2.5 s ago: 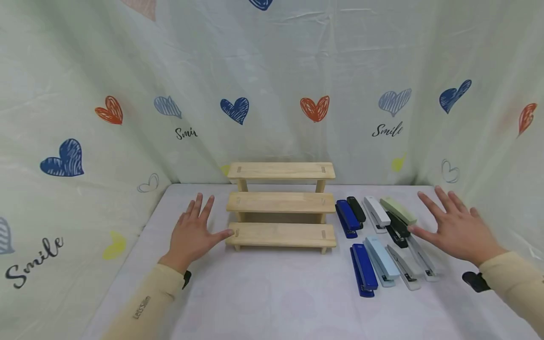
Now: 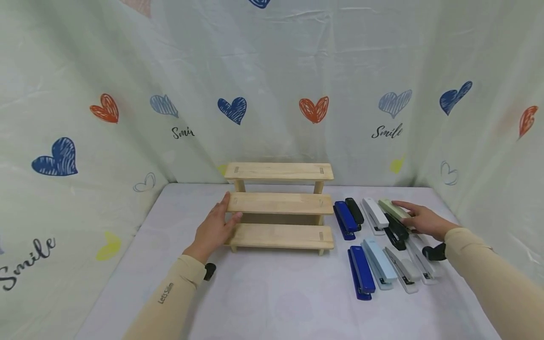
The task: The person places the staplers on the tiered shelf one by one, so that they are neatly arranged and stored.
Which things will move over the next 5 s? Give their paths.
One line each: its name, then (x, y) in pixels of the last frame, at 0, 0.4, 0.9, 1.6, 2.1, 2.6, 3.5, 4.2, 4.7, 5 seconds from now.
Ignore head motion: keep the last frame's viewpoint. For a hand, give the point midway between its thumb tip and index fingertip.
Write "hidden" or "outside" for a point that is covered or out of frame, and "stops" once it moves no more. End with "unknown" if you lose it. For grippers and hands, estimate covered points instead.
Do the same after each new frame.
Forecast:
pale green stapler: (395, 212) (397, 212) (406, 201) (377, 173) (320, 162) (274, 159) (248, 168) stops
right hand: (398, 213) (401, 213) (407, 198) (378, 167) (317, 154) (266, 149) (237, 158) (248, 157) (343, 170) (398, 194)

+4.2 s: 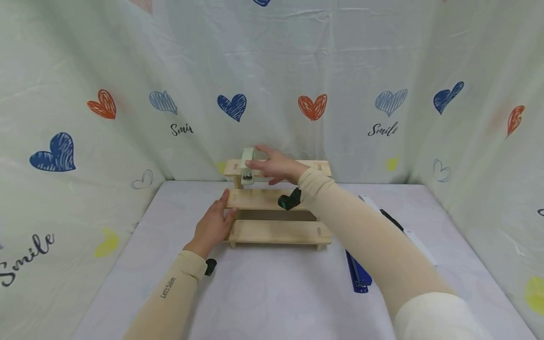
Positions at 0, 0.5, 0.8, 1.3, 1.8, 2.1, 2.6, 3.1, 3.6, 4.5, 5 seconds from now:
white stapler: (419, 253) (419, 253) (419, 253) (419, 253) (419, 253) (419, 253) (420, 252) (419, 252) (418, 253) (434, 239) (411, 196)
right hand: (248, 154) (341, 166) (394, 190) (434, 218) (434, 232) (422, 241) (418, 246) (417, 247) (417, 248) (432, 230) (411, 187)

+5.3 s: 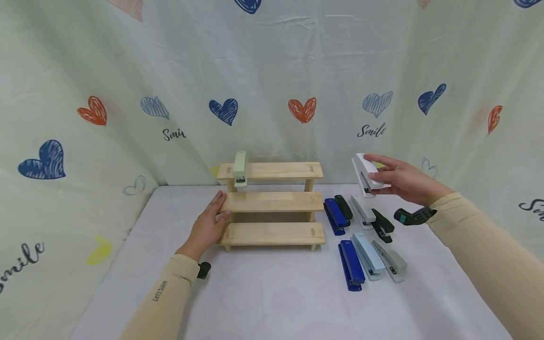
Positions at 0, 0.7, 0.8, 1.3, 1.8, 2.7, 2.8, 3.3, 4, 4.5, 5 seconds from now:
white stapler: (366, 174) (305, 162) (297, 162) (277, 166) stops
right hand: (367, 165) (301, 152) (292, 152) (271, 156) (266, 156) (267, 156) (267, 157) (275, 155) (344, 164) (385, 195) (386, 210)

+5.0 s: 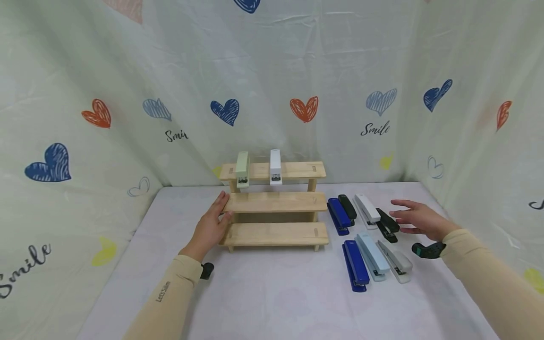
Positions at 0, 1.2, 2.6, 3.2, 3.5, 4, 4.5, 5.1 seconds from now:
black stapler: (387, 225) (386, 225) (387, 225) (393, 224) (396, 212) (380, 175) (333, 161) (305, 166)
right hand: (390, 210) (385, 220) (383, 222) (394, 219) (398, 208) (383, 169) (336, 154) (303, 158)

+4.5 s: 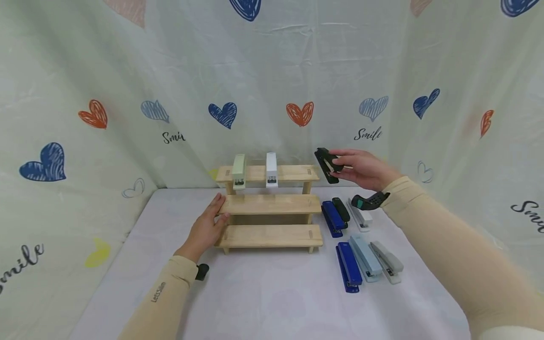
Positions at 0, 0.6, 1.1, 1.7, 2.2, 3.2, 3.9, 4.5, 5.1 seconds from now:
black stapler: (328, 164) (300, 169) stops
right hand: (331, 157) (299, 160) (296, 161) (294, 161) (300, 161) (376, 217) (385, 251) (384, 255) (383, 258)

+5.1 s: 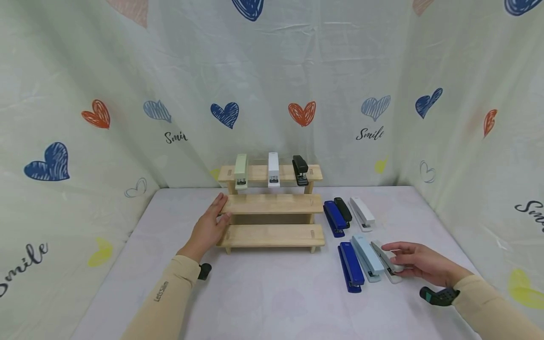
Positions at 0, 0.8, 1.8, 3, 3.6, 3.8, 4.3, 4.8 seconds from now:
gray stapler: (388, 260) (389, 255) (346, 225) (251, 209) (243, 210) (241, 209) stops
right hand: (386, 258) (390, 251) (348, 221) (244, 201) (236, 202) stops

